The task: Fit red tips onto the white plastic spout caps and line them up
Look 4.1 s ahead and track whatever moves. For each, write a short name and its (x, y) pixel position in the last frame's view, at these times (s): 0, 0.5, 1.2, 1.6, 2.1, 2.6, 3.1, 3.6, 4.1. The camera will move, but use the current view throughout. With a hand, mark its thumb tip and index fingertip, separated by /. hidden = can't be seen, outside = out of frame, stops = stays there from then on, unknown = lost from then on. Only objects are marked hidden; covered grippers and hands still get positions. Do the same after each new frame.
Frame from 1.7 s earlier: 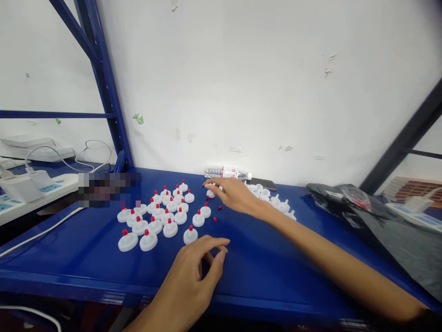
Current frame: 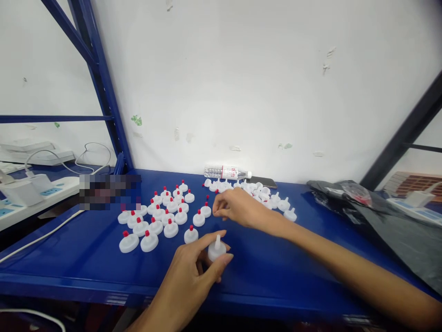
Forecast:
white plastic spout cap: (217, 250) (207, 251) (206, 187) (195, 202) (199, 201) stops
white plastic spout cap: hidden hidden hidden hidden (213, 187) (218, 215) (209, 247) (212, 240) (216, 242)
small red tip: (219, 207) (219, 207) (219, 207) (219, 207) (219, 207) hidden hidden hidden (217, 228)
left hand: (231, 252)/(227, 234) (226, 245)/(219, 218) (222, 247)/(223, 225) (219, 248)/(224, 229) (221, 246)/(222, 225) (216, 238)/(202, 213) (225, 240)/(226, 247) (220, 238)/(214, 220) (225, 239)/(207, 213)
right hand: (216, 215)/(215, 217) (212, 241)/(207, 238) (208, 182)/(207, 182) (195, 203)/(193, 194) (214, 183)/(213, 185) (217, 208)/(216, 210) (226, 206)/(222, 200) (224, 205)/(223, 210) (216, 236)/(219, 236)

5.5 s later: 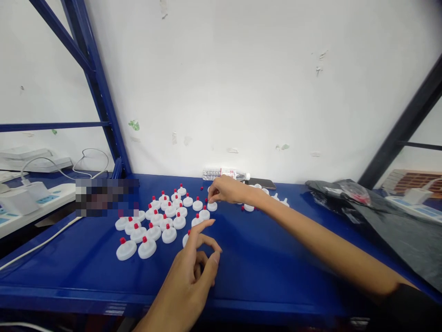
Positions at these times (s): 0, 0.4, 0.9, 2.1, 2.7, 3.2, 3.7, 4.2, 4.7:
white plastic spout cap: (212, 206) (205, 207) stops
white plastic spout cap: hidden hidden hidden hidden (211, 233) (207, 241) (210, 243) stops
left hand: (216, 246)/(212, 223) (217, 246)/(216, 227) (223, 255)/(229, 265) (221, 260)/(229, 255) (215, 236)/(221, 232) (212, 239)/(218, 229) (217, 246)/(215, 229) (220, 241)/(217, 230) (217, 239)/(218, 232)
right hand: (211, 203)/(210, 204) (202, 206)/(202, 205) (210, 208)/(217, 216) (212, 189)/(210, 191) (216, 245)/(207, 239) (212, 189)/(210, 191) (219, 199)/(218, 198) (224, 201)/(222, 205) (218, 210)/(220, 209)

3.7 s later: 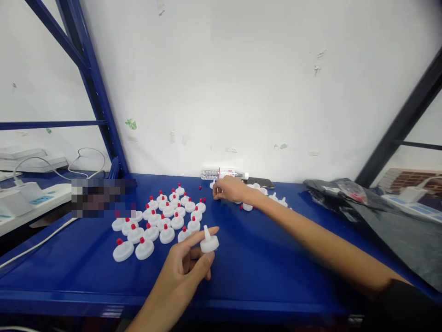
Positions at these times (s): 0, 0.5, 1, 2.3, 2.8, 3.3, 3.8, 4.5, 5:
white plastic spout cap: (209, 243) (210, 241) (208, 243) (212, 243) (209, 241) (210, 240) (190, 199) (186, 217) (188, 218)
small red tip: hidden hidden hidden (206, 232) (205, 225) (206, 224) (193, 189) (186, 209) (184, 210)
left hand: (215, 247)/(214, 229) (219, 241)/(216, 230) (216, 239)/(216, 231) (222, 242)/(219, 235) (216, 237)/(214, 231) (219, 239)/(202, 218) (222, 251)/(226, 250) (221, 254)/(228, 261) (221, 255)/(228, 262)
right hand: (217, 199)/(216, 198) (223, 201)/(220, 204) (217, 209)/(218, 208) (209, 250)/(208, 238) (212, 235)/(207, 227) (213, 235)/(206, 228) (194, 193)/(194, 189) (189, 214)/(188, 212) (190, 212)/(186, 213)

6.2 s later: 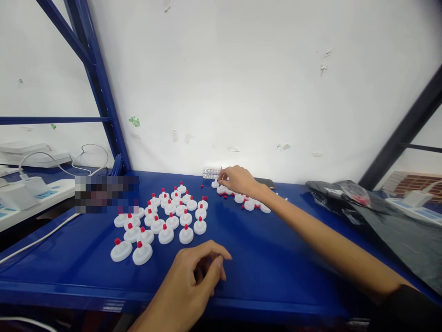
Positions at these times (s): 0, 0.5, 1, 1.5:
white plastic spout cap: hidden (222, 183) (216, 243) (222, 252)
left hand: (224, 254)/(231, 261) (220, 249)/(225, 240) (223, 243)/(218, 232) (231, 255)/(226, 242)
right hand: (220, 182)/(220, 183) (221, 179)/(221, 181) (212, 224)/(206, 229) (226, 198)/(227, 195)

